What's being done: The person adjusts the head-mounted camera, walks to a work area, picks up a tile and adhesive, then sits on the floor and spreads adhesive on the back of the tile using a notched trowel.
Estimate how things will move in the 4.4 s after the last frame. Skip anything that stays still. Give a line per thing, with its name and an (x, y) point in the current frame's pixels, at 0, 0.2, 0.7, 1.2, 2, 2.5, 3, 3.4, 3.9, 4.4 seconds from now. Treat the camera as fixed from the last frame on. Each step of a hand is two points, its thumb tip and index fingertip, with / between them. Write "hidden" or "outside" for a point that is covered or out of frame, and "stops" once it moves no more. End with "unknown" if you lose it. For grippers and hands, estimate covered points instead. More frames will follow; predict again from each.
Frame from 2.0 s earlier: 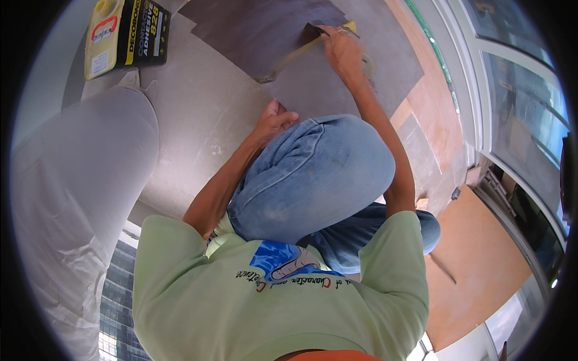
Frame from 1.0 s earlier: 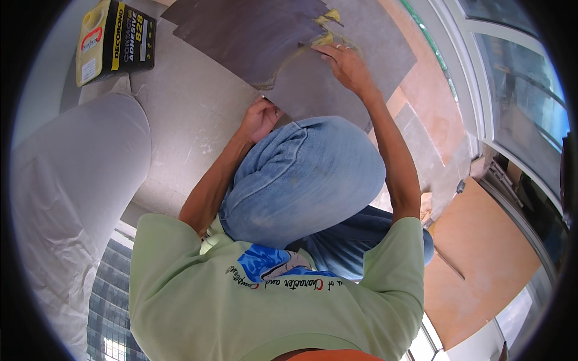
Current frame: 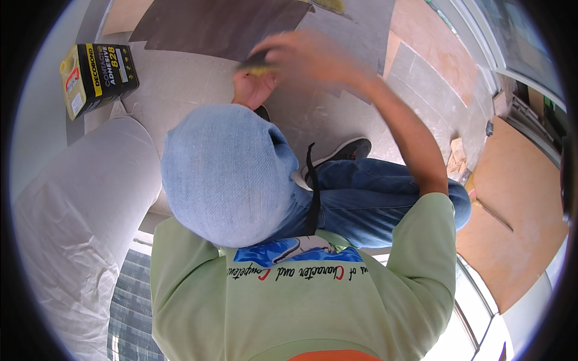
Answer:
dark brown laminate sheet: (271, 18) (275, 17) (273, 18) (271, 18) (286, 18) (282, 23) (287, 16) (287, 20) (279, 26) (285, 23)
black-handled adhesive scraper: (256, 63) outside (307, 11) (277, 68) (339, 15) (307, 77) (363, 15) (356, 19) (330, 64) (389, 40)
left hand: (248, 60)/(268, 47) (256, 50)/(278, 43) (255, 49)/(289, 45) (263, 46)/(294, 44) (292, 55)/(312, 56) (288, 52)/(310, 54) (303, 52)/(320, 52) (305, 64)/(325, 65) (306, 59)/(324, 60) (314, 58)/(328, 58)
right hand: (273, 53)/(264, 43) outside (315, 13)/(309, 8) (305, 76)/(285, 69) (347, 15)/(339, 7) (328, 80)/(314, 72) (366, 25)/(358, 17) (363, 21)/(356, 15) (348, 68)/(337, 61) (403, 47)/(390, 40)

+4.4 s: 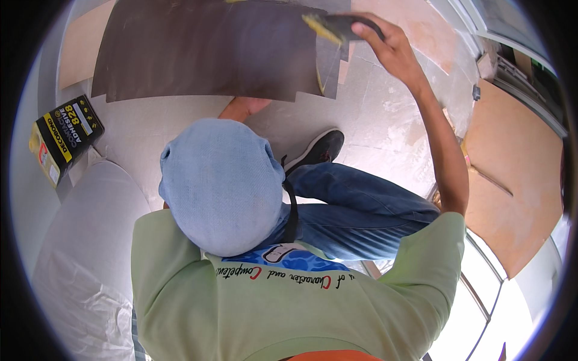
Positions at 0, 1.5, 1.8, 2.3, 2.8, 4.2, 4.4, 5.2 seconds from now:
black-handled adhesive scraper: (334, 27) (329, 39) (308, 22) (325, 55) (331, 36) (310, 44) (317, 69) (304, 9)
left hand: (261, 61)/(279, 56) (265, 63)/(285, 57) (267, 63)/(286, 57) (268, 62)/(287, 55) (275, 65)/(289, 60) (271, 58)/(289, 54) (276, 57)/(294, 55) (272, 59)/(289, 58)
right hand: (352, 33)/(337, 26) (351, 42)/(337, 36) (325, 20)/(311, 17) (344, 51)/(330, 47) (347, 41)/(335, 34) (327, 46)/(313, 38) (332, 71)/(313, 65) (324, 8)/outside

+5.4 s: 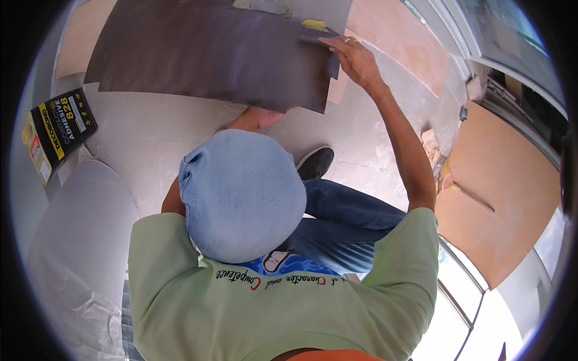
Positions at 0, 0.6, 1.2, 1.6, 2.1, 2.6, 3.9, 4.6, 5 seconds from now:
dark brown laminate sheet: (226, 36) (226, 38) (225, 39) (220, 32) (216, 31) (230, 21) (230, 21) (235, 19) (231, 22)
black-handled adhesive scraper: (316, 41) (345, 87) (360, 71) (308, 56) (314, 44) (324, 39) (342, 24) (336, 14) (317, 28)
left hand: (278, 78)/(292, 78) (277, 80)/(291, 81) (275, 78)/(290, 80) (272, 80)/(286, 80) (270, 96)/(278, 96) (280, 136)/(289, 127) (241, 111)/(253, 98) (258, 74)/(276, 72) (263, 74)/(280, 72)
right hand: (338, 47)/(325, 37) (354, 88)/(351, 80) (369, 73)/(361, 63) (327, 56)/(315, 48) (323, 49)/(315, 40) (331, 42)/(328, 33) (351, 24)/(348, 19) (339, 19)/(330, 10) (334, 36)/(324, 28)

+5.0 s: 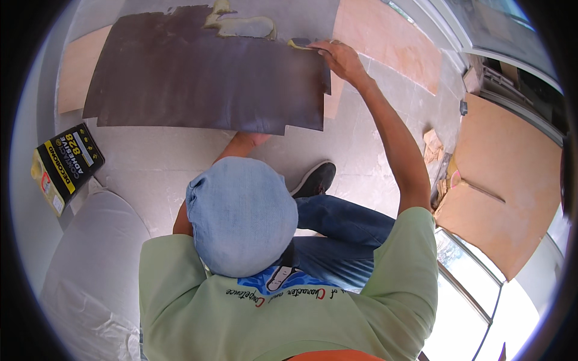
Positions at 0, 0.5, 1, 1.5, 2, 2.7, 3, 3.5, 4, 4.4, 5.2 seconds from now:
dark brown laminate sheet: (219, 52) (221, 57) (217, 57) (214, 62) (215, 62) (215, 68) (215, 64) (215, 70) (221, 64) (217, 66) (216, 69)
black-handled adhesive scraper: (304, 45) (322, 74) (302, 40) (301, 75) (308, 110) (269, 65) (282, 46) (288, 109) (285, 66) (274, 34) (267, 106)
left hand: (258, 98)/(274, 93) (263, 96)/(279, 92) (264, 99)/(279, 95) (260, 99)/(276, 96) (269, 98)/(282, 96) (250, 102)/(268, 97) (253, 102)/(274, 99) (258, 104)/(276, 101) (250, 104)/(266, 97) (230, 101)/(261, 95) (233, 102)/(265, 97)
right hand: (322, 51)/(312, 45) (339, 77)/(328, 70) (317, 43)/(305, 36) (316, 76)/(305, 71) (328, 113)/(315, 107) (290, 62)/(275, 55) (296, 49)/(286, 42) (307, 115)/(296, 108) (301, 73)/(288, 62) (285, 38)/(273, 30) (282, 110)/(272, 105)

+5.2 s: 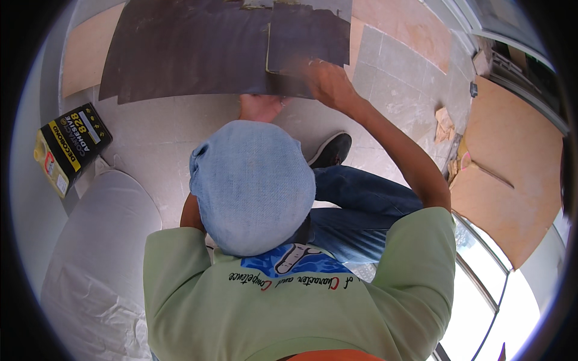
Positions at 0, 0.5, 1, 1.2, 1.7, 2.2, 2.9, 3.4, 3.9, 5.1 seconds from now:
black-handled adhesive scraper: (284, 72) (295, 51) (273, 7) (271, 18) (279, 86) (250, 21) (254, 57) (252, 36) (246, 7) (226, 10)
left hand: (248, 70)/(280, 65) (258, 74)/(279, 70) (245, 72)/(273, 65) (244, 70)/(272, 63) (251, 70)/(283, 68) (244, 71)/(269, 65) (234, 71)/(266, 60) (237, 71)/(264, 60) (224, 71)/(259, 59) (225, 78)/(253, 65)
right hand: (299, 76)/(288, 71) (316, 53)/(301, 43) (283, 10)/(271, 4) (283, 17)/(272, 12) (296, 91)/(285, 86) (265, 19)/(254, 12) (271, 58)/(259, 52) (272, 37)/(256, 30) (256, 7)/(249, 2) (234, 6)/(227, 1)

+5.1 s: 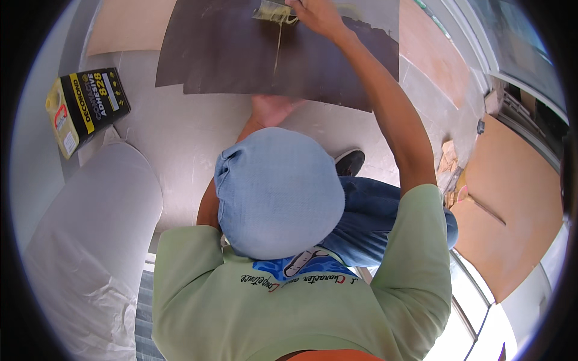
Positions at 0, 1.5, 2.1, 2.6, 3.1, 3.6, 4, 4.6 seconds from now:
dark brown laminate sheet: (284, 34) (278, 28) (276, 30) (271, 27) (270, 27) (268, 26) (264, 26) (262, 29)
black-handled adhesive scraper: (278, 7) outside (247, 85) (229, 15) (239, 11) (228, 86) (218, 3) (218, 5)
left hand: (263, 72)/(292, 65) (243, 63)/(283, 55) (242, 73)/(274, 60) (244, 72)/(274, 55) (237, 71)/(273, 54) (237, 76)/(267, 56) (233, 72)/(271, 53) (219, 73)/(249, 53)
right hand: (287, 5)/outside outside (266, 86)/(252, 81) (242, 7)/(234, 1) (250, 9)/(243, 4) (248, 83)/(233, 79) (224, 6)/outside (225, 4)/outside

